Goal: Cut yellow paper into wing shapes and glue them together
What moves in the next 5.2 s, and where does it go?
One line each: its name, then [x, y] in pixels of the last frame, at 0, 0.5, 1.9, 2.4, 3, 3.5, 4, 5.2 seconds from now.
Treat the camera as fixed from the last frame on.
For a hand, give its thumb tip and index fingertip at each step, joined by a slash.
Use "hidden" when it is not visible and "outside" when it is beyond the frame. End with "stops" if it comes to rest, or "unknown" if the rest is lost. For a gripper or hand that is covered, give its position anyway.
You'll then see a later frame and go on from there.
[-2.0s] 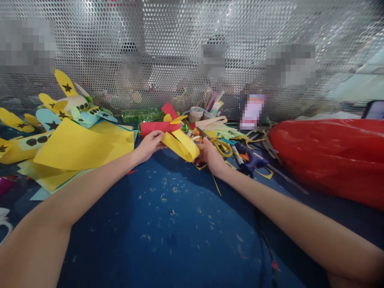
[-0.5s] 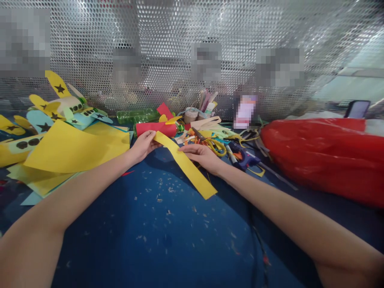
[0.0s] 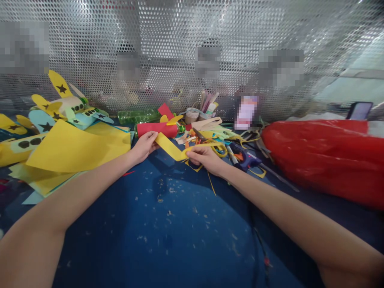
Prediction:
long yellow paper strip: [172, 148] [174, 149] [177, 148] [178, 145] [177, 142] stops
left hand: [157, 133]/[159, 136] [164, 136]/[164, 139] [170, 143]/[172, 143] [167, 138]/[169, 138] stops
right hand: [185, 154]/[190, 160] [183, 148]/[189, 154] [183, 149]/[187, 151] [184, 149]/[187, 147] [187, 145]/[192, 147] [190, 143]/[191, 147] [192, 140]/[193, 148] [189, 143]/[189, 152]

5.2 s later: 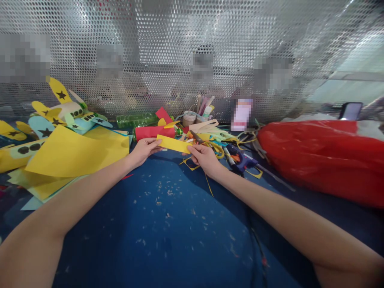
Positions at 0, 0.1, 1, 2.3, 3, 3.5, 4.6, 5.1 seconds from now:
long yellow paper strip: [174, 144] [174, 144] [173, 143] [172, 146] [170, 146] [170, 165] [166, 165] [165, 164]
left hand: [162, 140]/[165, 140] [162, 140]/[165, 140] [161, 140]/[164, 139] [164, 145]/[163, 141] [151, 135]/[164, 138] [168, 134]/[180, 150] [174, 160]/[176, 144] [173, 158]/[173, 137]
right hand: [186, 145]/[186, 155] [187, 144]/[187, 154] [183, 151]/[184, 155] [183, 150]/[181, 142] [183, 152]/[186, 148] [188, 152]/[184, 150] [201, 150]/[208, 146] unknown

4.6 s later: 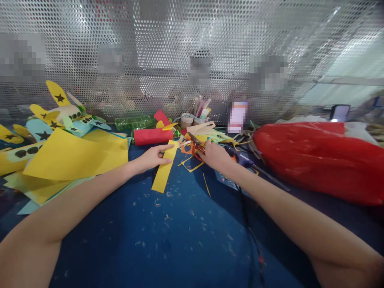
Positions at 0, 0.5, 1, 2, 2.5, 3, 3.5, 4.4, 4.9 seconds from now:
long yellow paper strip: [164, 167] [163, 166] [153, 138] [151, 153] [152, 153] [152, 153] [142, 162] [146, 186] [155, 184]
short yellow paper offcut: hidden hidden hidden hidden hidden hidden [171, 130] [183, 170] [208, 141]
red-handled scissors: [197, 144] [196, 147] [194, 151] [190, 159] [190, 159] [190, 159] [188, 160] [201, 166] [201, 166]
left hand: [173, 162]/[174, 145] [172, 159]/[171, 139] [161, 138]/[158, 110] [161, 154]/[173, 126] [161, 155]/[173, 128] [159, 155]/[173, 129] [157, 156]/[170, 131] [166, 185]/[187, 164] [170, 182]/[178, 179]

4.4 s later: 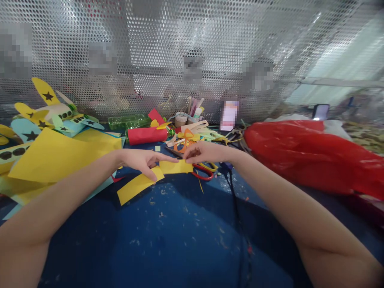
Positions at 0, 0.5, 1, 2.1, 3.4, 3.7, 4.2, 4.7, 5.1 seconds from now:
long yellow paper strip: [139, 185] [149, 182] [171, 169] [182, 189] [181, 191] stops
short yellow paper offcut: [176, 167] [187, 139] stops
white marker pen: hidden hidden hidden hidden [212, 127] [180, 147] [187, 158] [187, 158] [192, 154]
left hand: [159, 183]/[180, 162] [164, 180]/[172, 177] [182, 199]/[179, 203] [191, 199]/[192, 199] [191, 192]/[190, 193] [171, 154]/[174, 161] [175, 166]/[175, 169] [176, 167]/[177, 170] [175, 161]/[172, 161]
right hand: [186, 163]/[183, 161] [216, 129]/[214, 128] [221, 143]/[223, 143] [218, 143]/[220, 143] [218, 109]/[219, 119] [185, 130]/[192, 137] [173, 153]/[182, 158] [174, 155]/[183, 159] [186, 144]/[192, 156]

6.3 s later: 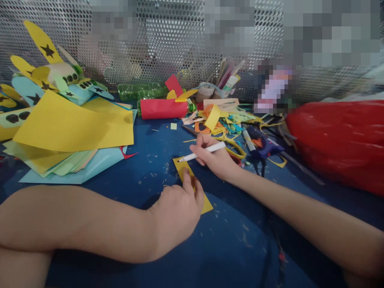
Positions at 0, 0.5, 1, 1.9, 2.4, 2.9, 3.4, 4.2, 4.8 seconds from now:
long yellow paper strip: [191, 182] [193, 183] [193, 182] [192, 182] [193, 182] [193, 182] [195, 185] [193, 173] [200, 178]
white marker pen: [203, 152] [203, 152] [200, 154] [200, 153] [204, 152] [209, 149] [211, 142] [210, 141] [209, 146]
left hand: [188, 202]/[197, 179] [188, 201]/[196, 180] [188, 201]/[196, 179] [187, 203]/[196, 180] [188, 203]/[196, 180] [188, 203]/[196, 181] [189, 197]/[200, 179] [189, 190]/[197, 179] [186, 183]/[197, 168]
right hand: [188, 145]/[199, 151] [188, 147]/[199, 153] [185, 149]/[198, 154] [186, 147]/[198, 152] [193, 146]/[205, 150] [194, 145]/[208, 148] [204, 126]/[206, 144] [207, 124]/[204, 139] [198, 134]/[206, 146]

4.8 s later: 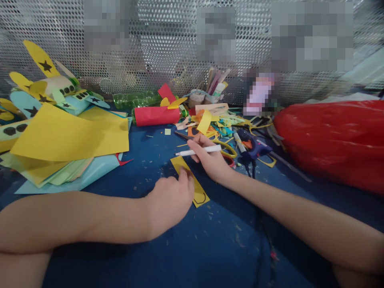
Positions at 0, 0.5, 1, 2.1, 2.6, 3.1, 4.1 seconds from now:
white marker pen: [199, 150] [197, 152] [195, 154] [201, 149] [206, 142] [199, 143] [179, 147]
black marker cap: hidden hidden hidden hidden hidden [170, 136] [157, 145]
left hand: [179, 187]/[191, 171] [183, 193]/[191, 174] [182, 193]/[192, 176] [183, 194]/[191, 176] [185, 185]/[196, 172] [167, 139]/[174, 136] [158, 112]/[169, 126]
right hand: [188, 140]/[196, 150] [184, 145]/[196, 152] [181, 146]/[193, 152] [191, 144]/[200, 149] [200, 127]/[205, 142] [194, 139]/[198, 143] [182, 147]/[177, 146]

